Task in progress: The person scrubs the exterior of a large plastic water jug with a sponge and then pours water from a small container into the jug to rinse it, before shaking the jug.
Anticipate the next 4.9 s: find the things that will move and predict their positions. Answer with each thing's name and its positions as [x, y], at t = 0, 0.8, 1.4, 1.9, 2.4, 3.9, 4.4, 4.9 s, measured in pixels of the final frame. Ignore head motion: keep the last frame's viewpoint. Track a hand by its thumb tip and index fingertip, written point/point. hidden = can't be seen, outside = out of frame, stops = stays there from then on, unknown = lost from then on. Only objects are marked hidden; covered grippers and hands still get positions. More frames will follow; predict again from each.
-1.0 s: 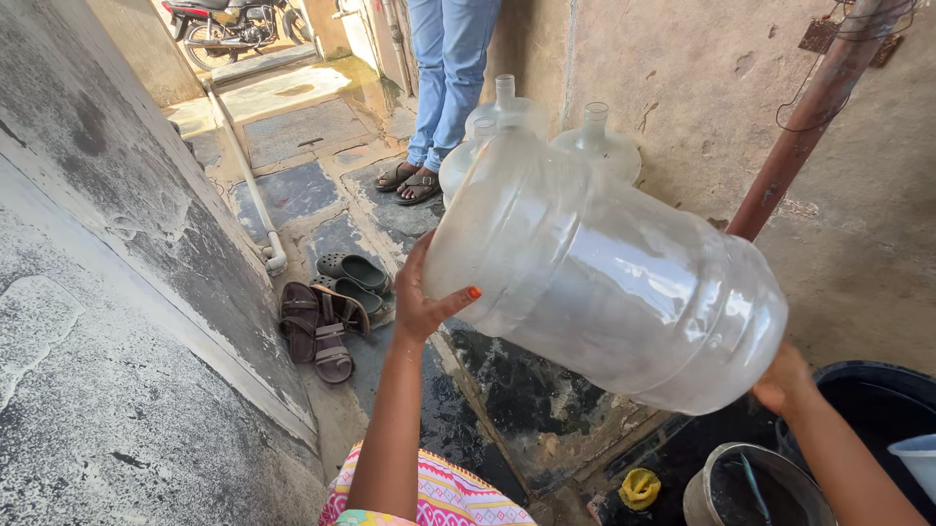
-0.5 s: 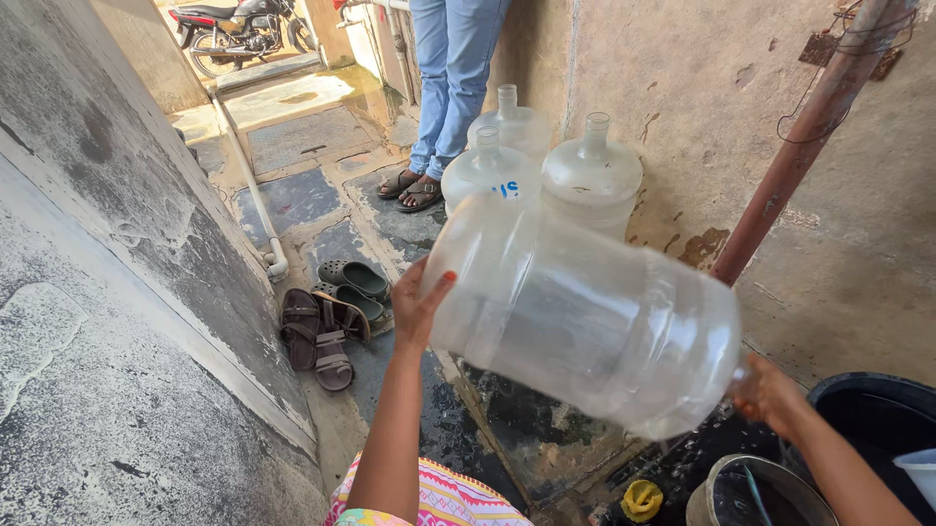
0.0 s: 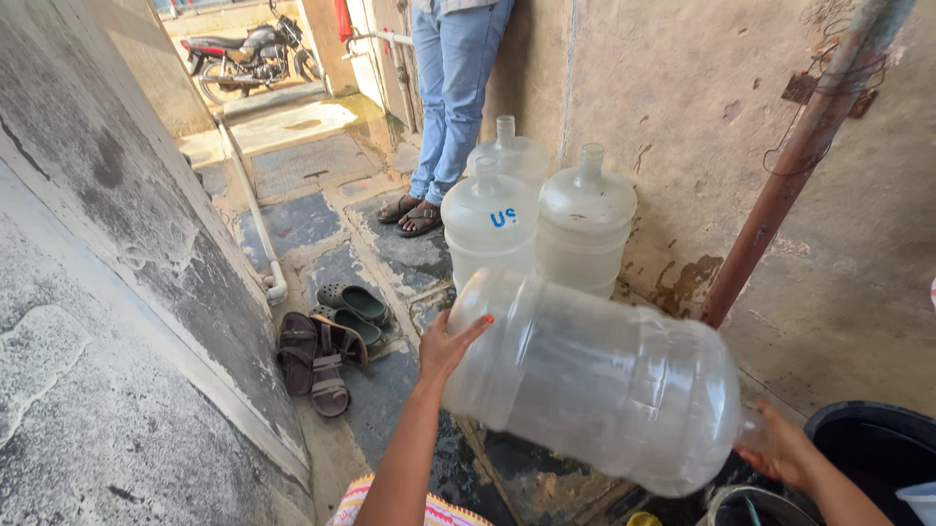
large clear plastic water jug: [592, 380] [583, 369] [613, 311] [605, 415] [618, 335] [622, 291] [599, 407] [628, 311]
left hand: [490, 320]/[464, 315] [483, 326]/[457, 320] [462, 316]/[450, 279] [505, 340]/[464, 344] [496, 326]/[472, 296] [442, 297]/[447, 273] [503, 334]/[465, 344] [472, 318]/[458, 278]
right hand: [758, 392]/[738, 429] [779, 392]/[754, 431] [827, 351]/[815, 347] [772, 417]/[757, 461] [799, 374]/[761, 385] [829, 345]/[812, 341] [762, 408]/[751, 459] [859, 341]/[823, 336]

